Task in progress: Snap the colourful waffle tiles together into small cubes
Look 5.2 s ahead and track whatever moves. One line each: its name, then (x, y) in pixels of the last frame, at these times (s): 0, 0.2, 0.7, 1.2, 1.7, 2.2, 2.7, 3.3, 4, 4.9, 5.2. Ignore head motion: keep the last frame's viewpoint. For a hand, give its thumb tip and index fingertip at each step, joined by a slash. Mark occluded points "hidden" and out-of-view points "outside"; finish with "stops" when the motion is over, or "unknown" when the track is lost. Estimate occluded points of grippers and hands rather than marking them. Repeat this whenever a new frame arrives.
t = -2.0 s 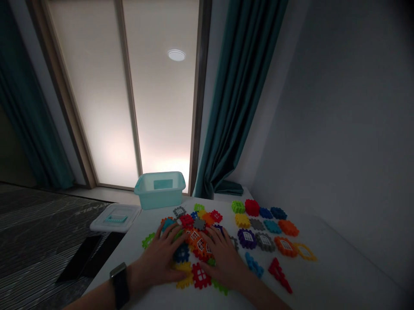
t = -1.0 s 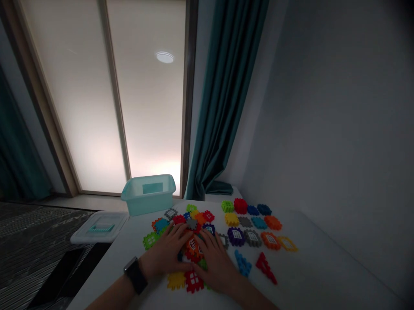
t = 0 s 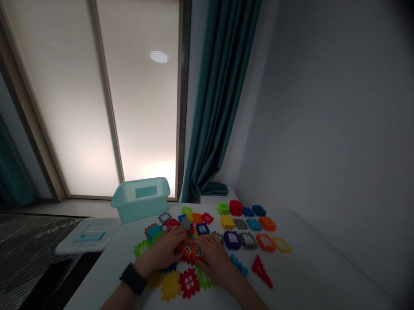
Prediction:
orange tile with white window: (188, 249) (188, 247) (182, 242) (191, 243) (197, 244) (195, 243) (196, 245) (195, 252) (197, 249) (194, 251) (196, 253)
left hand: (180, 254)/(186, 251) (180, 256)/(186, 254) (176, 254)/(183, 242) (190, 255)/(189, 242) (191, 258)/(192, 238) (187, 253)/(189, 235) (186, 252)/(187, 240) (181, 245)/(189, 242) (189, 259)/(192, 240) (183, 243)/(189, 242) (184, 246)/(192, 242)
right hand: (200, 264)/(191, 247) (199, 263)/(189, 247) (197, 259)/(194, 236) (197, 255)/(193, 233) (205, 260)/(197, 239) (203, 254)/(198, 232) (203, 254)/(200, 238) (204, 260)/(196, 237) (204, 256)/(200, 239) (203, 259)/(197, 239) (204, 261)/(197, 240)

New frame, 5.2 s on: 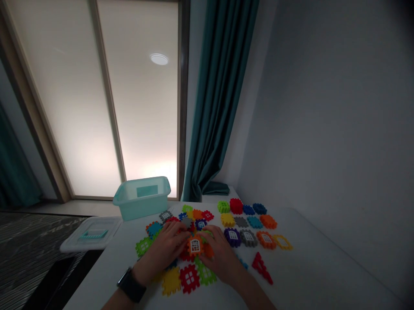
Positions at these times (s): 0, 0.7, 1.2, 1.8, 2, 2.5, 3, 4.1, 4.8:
orange tile with white window: (195, 246) (195, 239) (196, 244) (198, 242) (196, 239) (198, 240) (219, 237) (269, 236) (269, 238)
left hand: (184, 242)/(192, 238) (189, 250)/(191, 235) (190, 237)/(186, 248) (195, 253)/(196, 244) (190, 250)/(191, 237) (189, 251)/(191, 235) (211, 249)/(212, 235) (267, 243)/(260, 236) (268, 246)/(260, 234)
right hand: (205, 257)/(197, 237) (206, 245)/(198, 243) (201, 237)/(200, 242) (206, 243)/(200, 246) (206, 244)/(200, 244) (203, 248)/(199, 240) (225, 247)/(218, 239) (275, 244)/(266, 238) (276, 246)/(267, 238)

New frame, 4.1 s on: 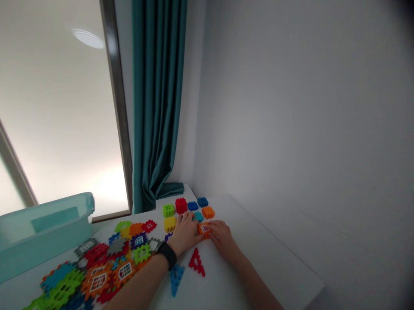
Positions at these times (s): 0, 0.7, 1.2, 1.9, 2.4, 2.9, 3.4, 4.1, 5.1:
orange tile with white window: (98, 282) (98, 282) (98, 282) (97, 282) (96, 283) (101, 281) (106, 272) (129, 272) (119, 264)
left hand: (204, 235)/(199, 230) (204, 238)/(199, 228) (188, 236)/(184, 225) (115, 257)/(119, 248) (94, 295)/(107, 271) (88, 305)/(98, 276) (98, 293)/(99, 267) (115, 292)/(124, 261) (112, 279)/(113, 257)
right hand: (211, 233)/(204, 230) (212, 234)/(205, 229) (199, 231)/(192, 229) (143, 252)/(134, 250) (131, 277)/(117, 275) (131, 277)/(117, 275) (129, 274)/(120, 263) (131, 260)/(127, 261) (130, 269)/(119, 269)

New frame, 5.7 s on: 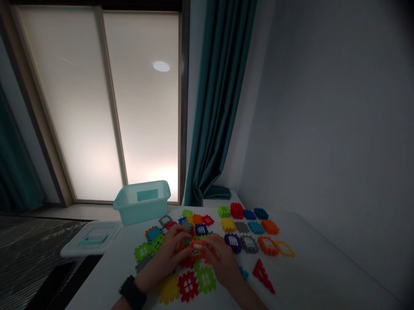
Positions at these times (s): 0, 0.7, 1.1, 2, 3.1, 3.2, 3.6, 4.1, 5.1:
orange tile with white window: (197, 246) (199, 248) (199, 250) (194, 242) (196, 245) (196, 244) (196, 243) (204, 242) (263, 242)
left hand: (190, 250)/(193, 243) (192, 258)/(193, 240) (192, 260)/(195, 243) (189, 252)/(187, 236) (190, 257)/(189, 238) (190, 255)/(189, 237) (191, 254)/(189, 238) (196, 254)/(196, 237) (261, 254)/(257, 239)
right hand: (204, 245)/(199, 244) (205, 241)/(199, 242) (202, 241)/(200, 246) (204, 252)/(198, 242) (203, 254)/(196, 243) (203, 253)/(197, 242) (204, 253)/(198, 244) (212, 251)/(205, 243) (268, 253)/(264, 243)

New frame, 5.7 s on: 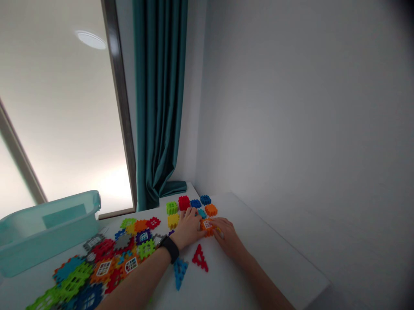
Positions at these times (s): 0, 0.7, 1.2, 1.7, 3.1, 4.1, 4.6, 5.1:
red waffle window tile: (115, 280) (115, 280) (115, 280) (115, 280) (115, 280) (109, 280) (123, 267) (126, 267)
left hand: (206, 232)/(202, 225) (207, 233)/(202, 226) (208, 233)/(202, 226) (204, 235)/(199, 222) (120, 281)/(120, 266) (98, 303)/(104, 276) (112, 290)/(117, 261) (116, 287)/(121, 257)
right hand: (215, 230)/(208, 224) (214, 231)/(208, 227) (214, 232)/(209, 228) (216, 232)/(209, 225) (142, 268)/(130, 262) (144, 281)/(127, 277) (132, 282)/(130, 251) (133, 277)/(131, 255)

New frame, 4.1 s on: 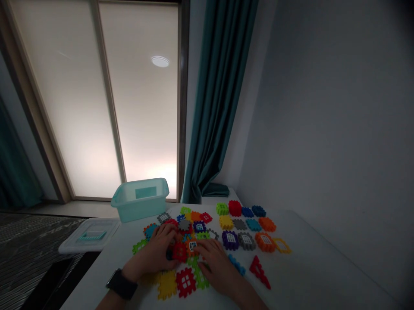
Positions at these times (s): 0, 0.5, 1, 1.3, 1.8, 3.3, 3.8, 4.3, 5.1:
red waffle window tile: (180, 251) (191, 246) (194, 247) (193, 246) (194, 241) (200, 247) (194, 241) (194, 243) (197, 245)
left hand: (174, 265)/(177, 247) (184, 260)/(188, 239) (187, 259)/(190, 237) (186, 258)/(190, 237) (191, 251)/(190, 237) (192, 259)/(196, 236) (187, 251)/(190, 234) (188, 254)/(191, 236) (193, 245)/(189, 254)
right hand: (205, 265)/(193, 255) (197, 261)/(196, 235) (198, 257)/(198, 238) (200, 256)/(198, 237) (207, 248)/(200, 248) (206, 237)/(203, 240) (205, 248)/(199, 237) (204, 250)/(196, 245) (205, 241)/(202, 242)

